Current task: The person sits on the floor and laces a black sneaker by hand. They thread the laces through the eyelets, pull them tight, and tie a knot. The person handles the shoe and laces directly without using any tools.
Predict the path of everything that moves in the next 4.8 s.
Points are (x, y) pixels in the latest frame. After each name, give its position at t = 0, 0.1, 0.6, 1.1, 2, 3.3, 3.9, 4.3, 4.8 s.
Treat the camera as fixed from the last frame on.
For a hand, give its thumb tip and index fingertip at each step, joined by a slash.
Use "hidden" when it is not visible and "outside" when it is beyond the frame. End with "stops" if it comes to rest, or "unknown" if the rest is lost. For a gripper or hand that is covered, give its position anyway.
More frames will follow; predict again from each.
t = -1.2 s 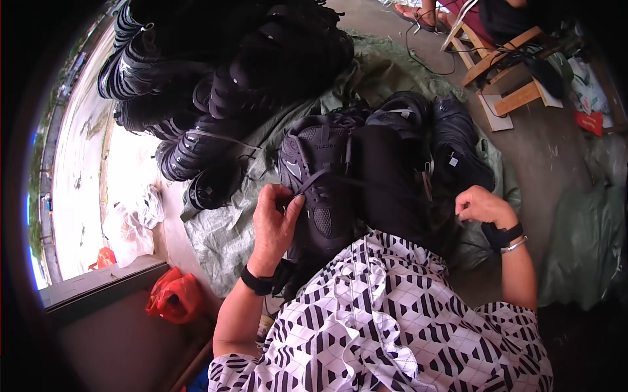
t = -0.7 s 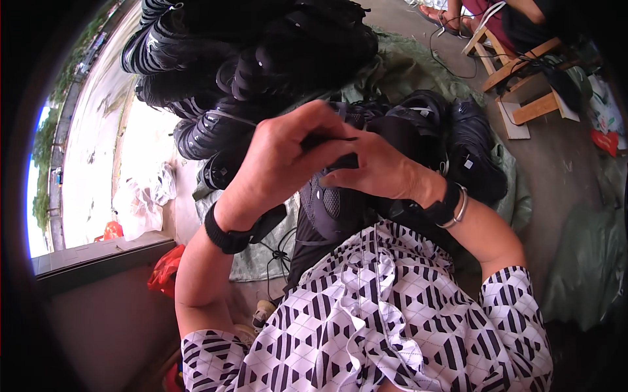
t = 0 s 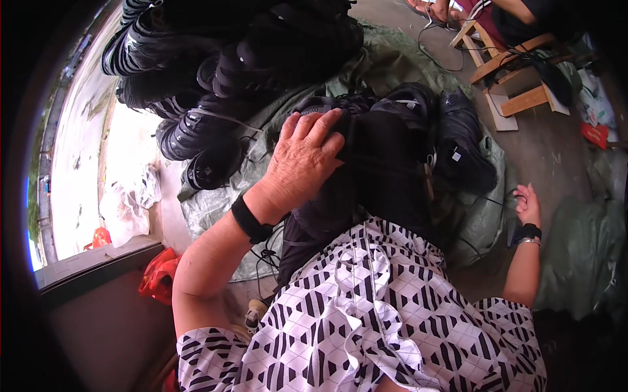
black shoelace: (378, 164) (375, 163) (329, 155) (306, 158) (312, 162) (304, 163) (329, 163) (326, 150) (330, 148)
left hand: (335, 163)/(337, 148) (335, 163)/(338, 149) (160, 158)/(158, 133) (151, 245)/(150, 239) (229, 189)/(240, 186) (273, 188)/(278, 189) (309, 149)/(309, 144) (302, 146)/(303, 142) (305, 145)/(303, 142)
right hand: (530, 183)/(520, 187) (519, 189)/(510, 197) (527, 192)/(523, 189) (382, 148)/(379, 147) (345, 146)/(349, 144) (322, 144)/(325, 129) (359, 193)/(369, 190) (338, 148)/(343, 130) (332, 115)/(351, 128)

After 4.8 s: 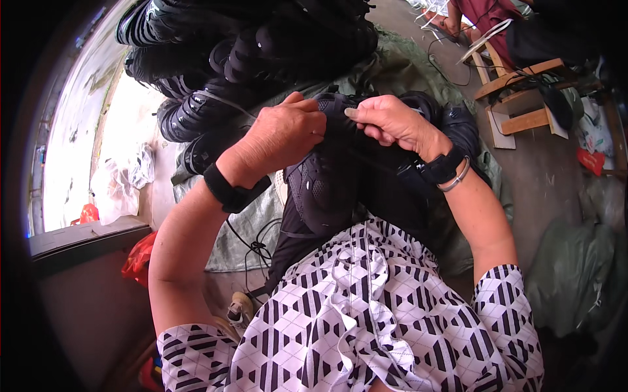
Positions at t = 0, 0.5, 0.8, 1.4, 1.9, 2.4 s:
left hand: (315, 137)/(314, 133) (312, 139)/(312, 137) (320, 141)/(320, 140) (324, 143)/(337, 121) (324, 143)/(337, 118) (331, 138)/(331, 125)
right hand: (346, 111)/(363, 126) (349, 113)/(363, 128) (351, 113)/(365, 128) (364, 148)/(364, 144) (351, 149)/(353, 142) (346, 150)/(354, 143)

